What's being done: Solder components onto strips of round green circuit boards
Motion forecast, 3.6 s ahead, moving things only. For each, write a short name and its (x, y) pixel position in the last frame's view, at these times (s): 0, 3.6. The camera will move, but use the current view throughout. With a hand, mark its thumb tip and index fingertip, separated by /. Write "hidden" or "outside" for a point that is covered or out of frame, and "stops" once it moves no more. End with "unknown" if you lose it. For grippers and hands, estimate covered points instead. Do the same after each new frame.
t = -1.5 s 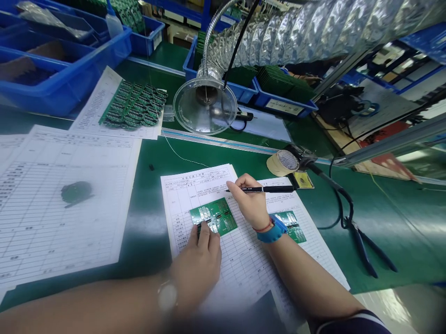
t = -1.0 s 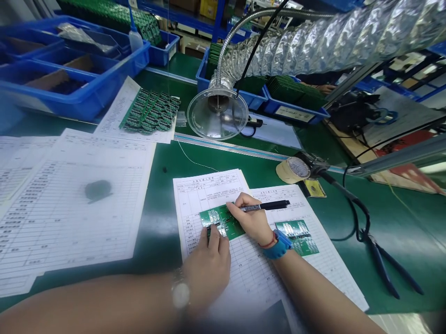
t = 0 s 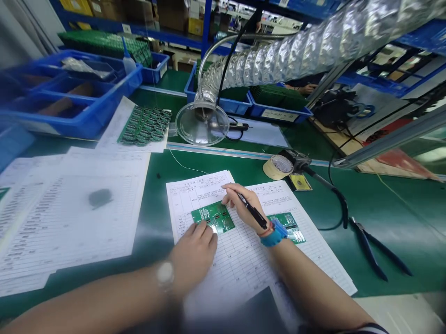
black marker pen: (251, 210) (294, 243)
printed paper form: (300, 245) (283, 253)
left hand: (204, 241)/(213, 232) (213, 280)/(207, 250)
right hand: (226, 195)/(221, 194) (282, 252)/(281, 233)

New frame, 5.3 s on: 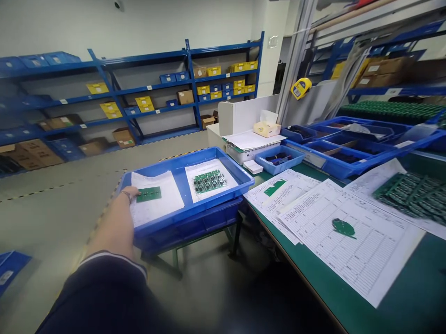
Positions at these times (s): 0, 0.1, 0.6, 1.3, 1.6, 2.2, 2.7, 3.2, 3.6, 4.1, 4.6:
rectangular green circuit board: hidden (148, 195) (152, 193) (163, 196) hidden hidden hidden hidden hidden hidden hidden
printed paper form: hidden (156, 198) (157, 198) (168, 202) hidden hidden hidden hidden hidden hidden hidden
printed paper form: (348, 237) (348, 237) (348, 237) (348, 237) (348, 237) (348, 237) (348, 237) (348, 237) (376, 282) hidden hidden
round green circuit board: (343, 227) (343, 227) (343, 227) (343, 227) (343, 227) hidden hidden hidden (352, 253) outside outside

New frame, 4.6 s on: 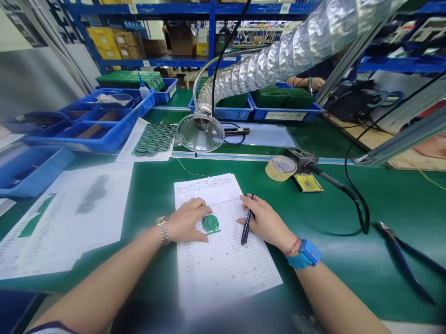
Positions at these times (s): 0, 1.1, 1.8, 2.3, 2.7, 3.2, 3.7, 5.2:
left hand: (208, 241)/(213, 215) (213, 235)/(212, 222) (214, 234)/(219, 220) (207, 207)/(220, 210) (206, 204)/(217, 209) (205, 203)/(218, 214) (215, 238)/(226, 225) (206, 232)/(214, 232)

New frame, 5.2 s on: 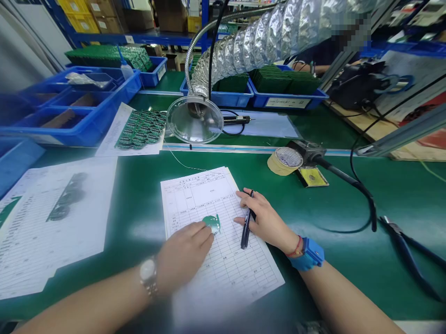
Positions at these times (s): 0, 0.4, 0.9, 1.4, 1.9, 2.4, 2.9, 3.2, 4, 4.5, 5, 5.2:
black marker pen: (247, 221) (249, 221) (244, 208) (246, 207) (232, 200) (234, 207) (233, 206) (233, 206) (238, 204) (235, 205) stops
left hand: (205, 239)/(214, 236) (207, 248)/(215, 232) (216, 247)/(217, 227) (216, 251)/(221, 231) stops
right hand: (238, 219)/(242, 211) (238, 216)/(242, 211) (211, 202)/(212, 213) (218, 197)/(220, 202) (205, 205)/(209, 211) (203, 208)/(214, 219) stops

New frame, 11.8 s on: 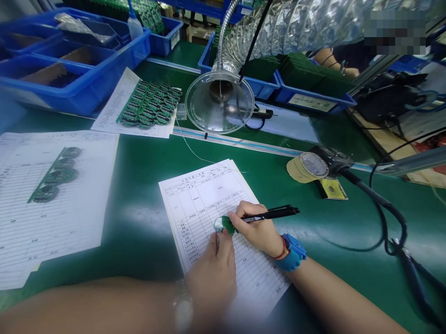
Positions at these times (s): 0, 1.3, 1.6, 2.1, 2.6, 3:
black marker pen: (268, 214) (265, 213) (274, 202) (303, 196) (293, 251) (274, 239)
printed paper form: (220, 238) (220, 238) (220, 238) (225, 241) (230, 245) (228, 243)
round green circuit board: (224, 225) (223, 226) (224, 226) (225, 226) (232, 265) (225, 250)
left hand: (223, 262)/(232, 241) (221, 261)/(232, 240) (223, 259)/(230, 242) (231, 239)/(225, 220) (236, 278)/(230, 254) (239, 260)/(223, 233)
right hand: (230, 213)/(241, 226) (230, 213)/(242, 225) (236, 198)/(239, 201) (281, 182)/(268, 172) (286, 241)/(282, 225) (270, 233)/(264, 219)

